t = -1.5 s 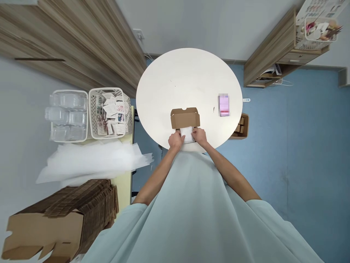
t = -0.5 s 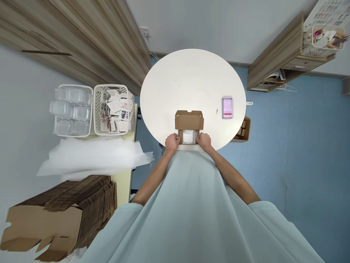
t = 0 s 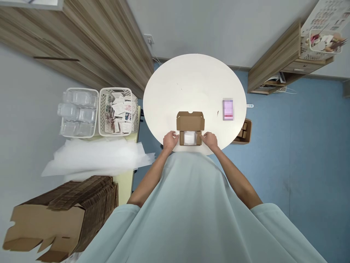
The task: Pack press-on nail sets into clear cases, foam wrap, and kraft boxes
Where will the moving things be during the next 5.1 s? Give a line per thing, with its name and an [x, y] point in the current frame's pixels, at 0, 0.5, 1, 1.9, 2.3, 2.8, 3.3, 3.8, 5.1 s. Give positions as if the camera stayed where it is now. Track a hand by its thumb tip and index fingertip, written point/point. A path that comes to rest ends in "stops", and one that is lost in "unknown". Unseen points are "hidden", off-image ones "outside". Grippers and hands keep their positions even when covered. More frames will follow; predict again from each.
small kraft mailer box: [190, 131] [190, 131] [190, 129] [191, 135] [191, 136] [191, 136] [192, 136] [191, 139] [196, 142]
left hand: [177, 135]/[176, 132] [178, 125]/[175, 114] [180, 125]/[178, 115] [180, 144]/[181, 136] [181, 146]/[182, 139] [180, 144]/[182, 140] [181, 140]/[180, 138] [181, 139]/[181, 136] [189, 148]/[187, 147]
right hand: [201, 135]/[204, 137] [201, 123]/[203, 118] [201, 123]/[203, 114] [203, 144]/[201, 137] [200, 147]/[200, 142] [203, 144]/[201, 141] [202, 139]/[200, 139] [201, 137]/[200, 134] [207, 144]/[205, 143]

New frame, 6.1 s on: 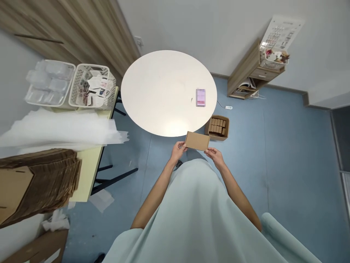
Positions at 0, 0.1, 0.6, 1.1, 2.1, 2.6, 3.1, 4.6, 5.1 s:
small kraft mailer box: [197, 141] [201, 141] [231, 129] [238, 126] [220, 128] [216, 132] [220, 124] hidden hidden
left hand: [187, 143]/[185, 143] [192, 144]/[189, 144] [222, 131]/[220, 131] [229, 130]/[228, 130] [215, 130]/[215, 129] [213, 133]/[212, 133] [219, 131]/[218, 130] [160, 140]/[162, 137] [114, 129]/[121, 129]
right hand: [206, 150]/[208, 149] [210, 150]/[212, 150] [241, 135]/[240, 137] [243, 129]/[244, 132] [224, 131]/[224, 133] [218, 134]/[218, 136] [222, 131]/[222, 133] [184, 126]/[187, 128] [140, 118]/[148, 121]

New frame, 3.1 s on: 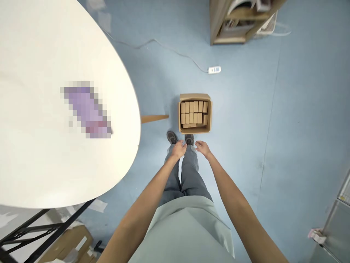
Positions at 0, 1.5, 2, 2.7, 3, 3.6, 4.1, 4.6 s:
left hand: [187, 144]/[186, 142] outside unknown
right hand: [192, 142]/[194, 142] outside unknown

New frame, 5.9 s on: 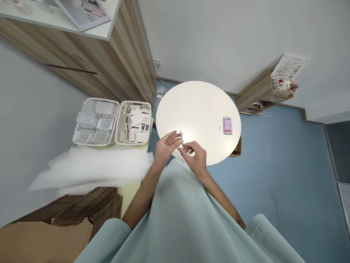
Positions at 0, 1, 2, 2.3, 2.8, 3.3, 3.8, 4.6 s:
press-on nail set card: [182, 139] [178, 141] [181, 138] [183, 140] [184, 142] [189, 141] [194, 141] [197, 140]
left hand: [183, 139]/[178, 131] [174, 139]/[183, 138] [175, 139]/[172, 134] [177, 140]/[175, 137] [177, 140]/[177, 140] [187, 147]/[183, 135] [193, 142]/[188, 134] [196, 145]/[189, 141]
right hand: [180, 148]/[182, 148] [183, 142]/[185, 150] [185, 141]/[186, 145] [189, 138]/[186, 143] [189, 144]/[190, 139] [191, 149]/[194, 135] [197, 149]/[199, 136] [197, 147]/[198, 131]

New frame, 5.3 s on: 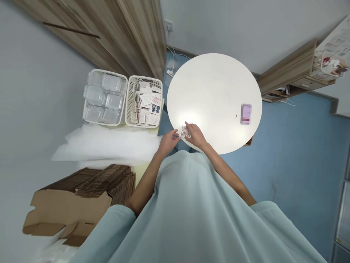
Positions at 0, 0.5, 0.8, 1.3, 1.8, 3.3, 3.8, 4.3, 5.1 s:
clear hinged plastic case: hidden hidden [76, 96] [80, 94] [96, 95] [208, 138] [206, 143] [204, 145] [212, 137]
left hand: [181, 137]/[180, 131] [155, 134]/[155, 128] [120, 121]/[118, 115] [102, 97]/[84, 88] [116, 101]/[97, 86] [207, 143]/[197, 124] [207, 150]/[199, 132] [200, 145]/[195, 131] [202, 149]/[198, 134]
right hand: [186, 136]/[184, 122] [178, 135]/[180, 117] [159, 132]/[159, 112] [144, 129]/[144, 108] [146, 129]/[148, 109] [206, 147]/[204, 130] [204, 151]/[201, 136] [205, 151]/[201, 139] [213, 127]/[209, 130]

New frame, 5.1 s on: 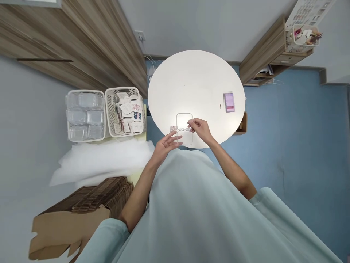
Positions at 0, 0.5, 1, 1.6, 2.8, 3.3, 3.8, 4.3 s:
press-on nail set card: [174, 129] [174, 129] [174, 129] [177, 129] [189, 137] [184, 139] [174, 145] [170, 140]
clear hinged plastic case: [185, 129] [175, 135] [145, 148] [154, 141] [189, 130] [183, 132] [173, 138] [170, 138]
left hand: [180, 144]/[178, 131] [171, 139]/[168, 131] [140, 154]/[136, 148] [150, 145]/[148, 139] [183, 131]/[183, 125] [177, 134]/[178, 128] [166, 142]/[167, 135] [163, 135]/[164, 130]
right hand: [188, 120]/[188, 124] [177, 124]/[179, 131] [174, 133]/[176, 126] [180, 127]/[181, 127] [192, 133]/[192, 133] [190, 124]/[190, 125] [173, 120]/[178, 125] [175, 131]/[176, 130]

